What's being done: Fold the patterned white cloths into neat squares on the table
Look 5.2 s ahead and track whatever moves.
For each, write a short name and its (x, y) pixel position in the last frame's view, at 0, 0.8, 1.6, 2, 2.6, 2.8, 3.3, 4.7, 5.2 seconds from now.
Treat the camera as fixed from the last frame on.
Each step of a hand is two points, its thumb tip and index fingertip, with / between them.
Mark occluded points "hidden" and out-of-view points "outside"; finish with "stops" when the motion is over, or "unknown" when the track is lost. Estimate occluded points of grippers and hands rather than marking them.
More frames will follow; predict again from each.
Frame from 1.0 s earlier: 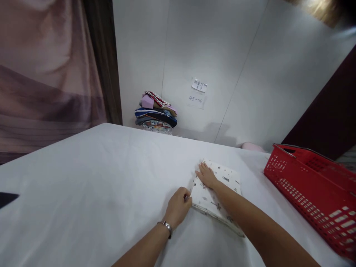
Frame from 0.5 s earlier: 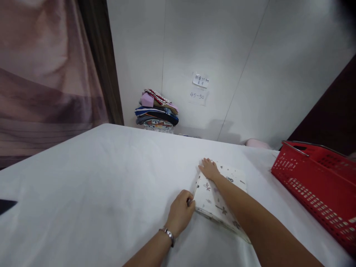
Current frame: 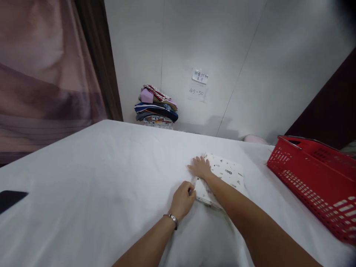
folded white patterned cloth: (221, 179) (220, 182) (222, 180) (221, 180) (220, 184) (221, 184) (229, 187) (227, 191) (228, 191)
left hand: (192, 192)/(193, 192) (192, 191)/(194, 192) (192, 191)/(193, 192) (193, 190)/(193, 192) (194, 187)/(193, 188) (201, 177)/(195, 178) (210, 189)/(203, 190) (230, 208)/(229, 195) (229, 208)/(229, 196)
right hand: (188, 166)/(193, 159) (198, 157)/(204, 152) (185, 168)/(189, 159) (185, 172)/(187, 164) (218, 171)/(220, 162) (241, 174)/(246, 170) (244, 181)/(249, 174) (213, 165)/(216, 159) (220, 166)/(223, 159)

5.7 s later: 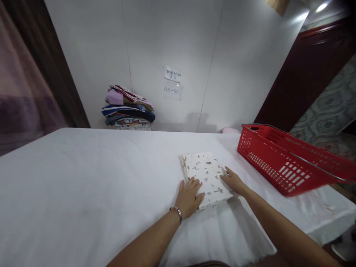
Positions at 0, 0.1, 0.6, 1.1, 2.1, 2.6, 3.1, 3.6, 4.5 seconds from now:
folded white patterned cloth: (206, 177) (208, 178) (210, 179) (208, 181) (179, 180) (181, 181) (180, 182) (180, 181) (175, 178)
left hand: (203, 194)/(204, 185) (204, 194)/(204, 185) (189, 159)/(185, 157) unknown
right hand: (221, 175)/(226, 167) (227, 180)/(232, 174) (233, 186)/(233, 180) (233, 180)/(232, 172) (193, 208)/(186, 196) (152, 195)/(152, 177) (153, 186)/(147, 177) (152, 188)/(146, 180) (197, 197)/(187, 184)

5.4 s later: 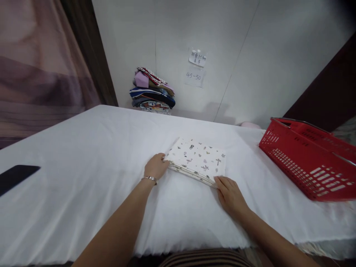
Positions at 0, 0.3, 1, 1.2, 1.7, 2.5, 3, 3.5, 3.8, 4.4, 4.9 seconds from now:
left hand: (166, 161)/(166, 156) (178, 163)/(182, 160) (183, 165)/(186, 167) (182, 165)/(187, 167) (181, 168)/(183, 170) (183, 168)/(185, 168) (183, 168)/(185, 167) (183, 165)/(184, 167) (186, 167)/(188, 170) (190, 171)/(190, 173) (188, 171)/(191, 173)
right hand: (220, 190)/(214, 179) (212, 177)/(207, 173) (202, 171)/(199, 172) (202, 174)/(199, 175) (202, 177)/(198, 175) (202, 177)/(199, 173) (203, 172)/(200, 174) (204, 171)/(201, 174) (204, 170)/(201, 174) (203, 171)/(200, 173) (202, 172)/(199, 172)

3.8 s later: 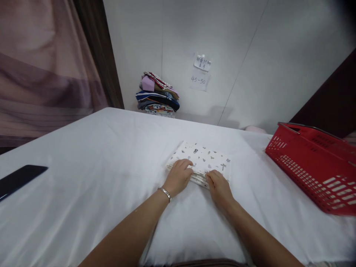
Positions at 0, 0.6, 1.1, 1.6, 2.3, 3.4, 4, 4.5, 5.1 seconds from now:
left hand: (190, 172)/(192, 175) (194, 176)/(194, 178) (192, 176)/(195, 178) (192, 175)/(195, 179) (193, 175)/(195, 178) (192, 178)/(194, 172) (191, 175)/(193, 173) (183, 170)/(188, 170) (175, 170)/(182, 170)
right hand: (208, 176)/(206, 179) (207, 177)/(204, 179) (207, 178)/(203, 177) (205, 180)/(202, 177) (211, 183)/(204, 175) (225, 187)/(218, 181) (225, 187)/(219, 182) (224, 190)/(217, 185) (225, 193)/(216, 188)

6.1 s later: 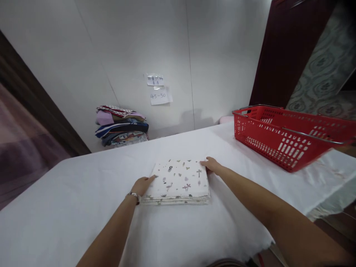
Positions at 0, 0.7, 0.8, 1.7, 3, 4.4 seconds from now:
folded white patterned cloth: (177, 181) (184, 172) (184, 173) (185, 170) (184, 172) (183, 173)
left hand: (155, 177)/(151, 183) (164, 174)/(156, 176) (164, 174)/(157, 175) (168, 193)/(166, 188) (166, 196)/(166, 191) (165, 196)/(165, 192)
right hand: (201, 163)/(205, 159) (198, 150)/(205, 146) (201, 152)/(206, 150) (211, 168)/(216, 169) (211, 172)/(215, 172) (209, 173)/(214, 175)

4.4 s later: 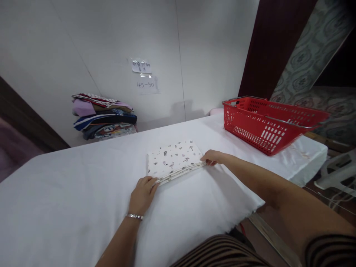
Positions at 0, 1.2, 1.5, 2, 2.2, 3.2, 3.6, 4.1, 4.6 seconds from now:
left hand: (158, 184)/(158, 180) (158, 186)/(158, 180) (157, 186)/(158, 179) (158, 186)/(160, 180) (158, 186)/(160, 180) (176, 168)/(171, 164) (170, 167)/(163, 161) (169, 160)/(162, 155) (164, 157)/(157, 153)
right hand: (200, 160)/(204, 162) (200, 160)/(202, 159) (200, 159)/(202, 158) (202, 159)/(205, 156) (202, 160)/(205, 157) (188, 170)/(186, 159) (183, 156)/(182, 150) (184, 152)/(184, 146) (186, 150)/(187, 143)

